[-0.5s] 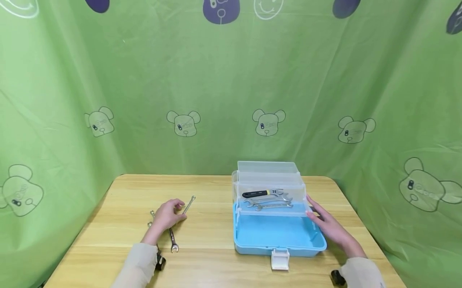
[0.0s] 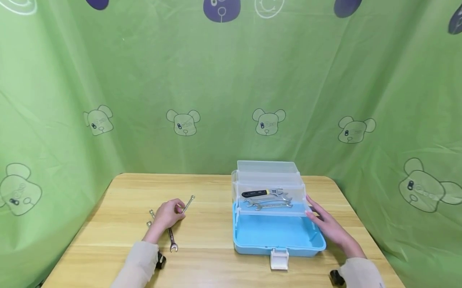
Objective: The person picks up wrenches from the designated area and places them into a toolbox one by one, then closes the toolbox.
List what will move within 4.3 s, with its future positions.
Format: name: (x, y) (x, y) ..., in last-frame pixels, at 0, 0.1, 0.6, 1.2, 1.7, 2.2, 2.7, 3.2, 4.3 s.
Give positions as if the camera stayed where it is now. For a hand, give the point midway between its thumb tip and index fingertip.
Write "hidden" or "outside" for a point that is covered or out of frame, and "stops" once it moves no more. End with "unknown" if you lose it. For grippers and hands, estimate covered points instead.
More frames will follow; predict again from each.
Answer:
slim silver wrench: (187, 206) (188, 206) (190, 209) (190, 211) (192, 212) (191, 211) (192, 208) (192, 207) (203, 194)
left hand: (197, 210) (197, 210) (195, 213) (195, 215) (195, 216) (196, 212) (197, 206) (198, 207) (204, 195)

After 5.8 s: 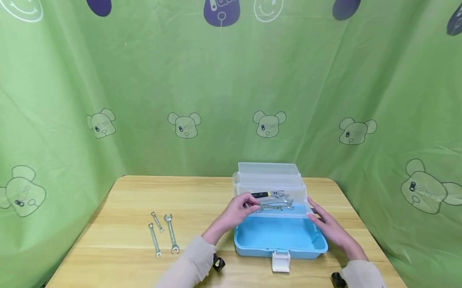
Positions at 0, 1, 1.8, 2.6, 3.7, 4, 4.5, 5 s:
slim silver wrench: (267, 206) (274, 211) stops
large silver wrench: (172, 234) (172, 234) (172, 234) (172, 234) (172, 234) (174, 233) (189, 226) (189, 227)
left hand: (270, 205) (279, 209) (278, 210) (277, 211) (186, 221) (186, 221) (189, 224) (186, 229)

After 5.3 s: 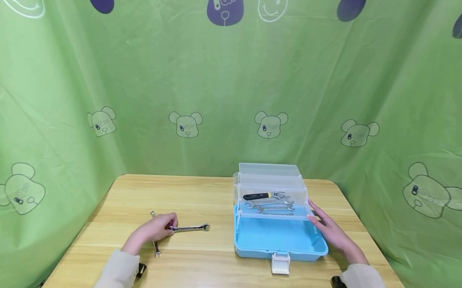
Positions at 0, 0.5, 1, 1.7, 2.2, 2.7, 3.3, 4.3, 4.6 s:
large silver wrench: (189, 229) (191, 225) (192, 224) (196, 215) (196, 204) (208, 194) (233, 183) (260, 182) (265, 183)
left hand: (187, 229) (191, 223) (191, 222) (192, 212) (190, 202) (203, 194) (229, 182) (259, 178) (262, 179)

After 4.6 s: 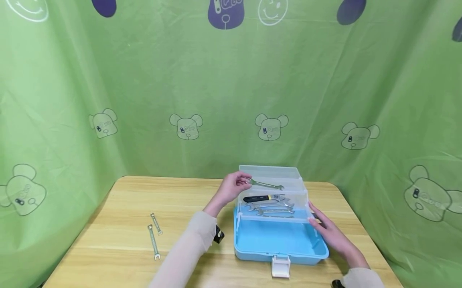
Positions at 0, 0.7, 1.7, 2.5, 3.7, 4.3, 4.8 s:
small silver wrench: (157, 224) (157, 224) (157, 224) (157, 224) (156, 232) (154, 231) (166, 221)
left hand: (262, 181) (261, 181) (249, 183) (188, 203) (171, 219) (165, 221) (168, 223)

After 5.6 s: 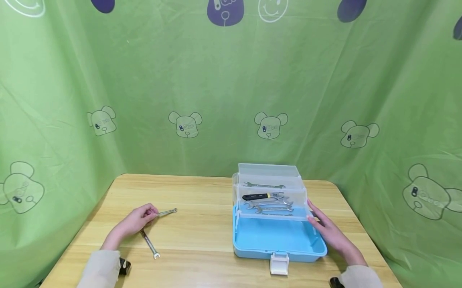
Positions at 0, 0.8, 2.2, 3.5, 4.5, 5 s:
small silver wrench: (165, 213) (171, 202) (223, 179) (252, 178) (258, 180) (258, 180)
left hand: (170, 214) (174, 203) (226, 179) (257, 177) (263, 178) (261, 178)

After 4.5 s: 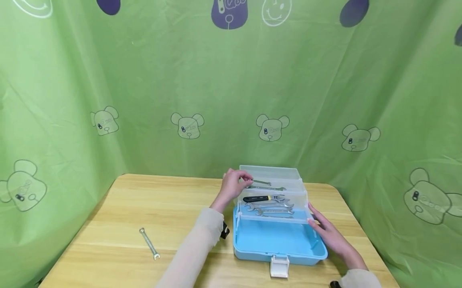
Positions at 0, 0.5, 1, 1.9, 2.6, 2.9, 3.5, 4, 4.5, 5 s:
medium silver wrench: (149, 243) (149, 243) (149, 243) (149, 243) (149, 243) (150, 245) (160, 234) (161, 227) (161, 224) (160, 222)
left hand: (264, 179) (262, 180) (261, 179) (238, 185) (161, 227) (158, 233) (158, 237) (160, 232) (163, 222) (163, 224)

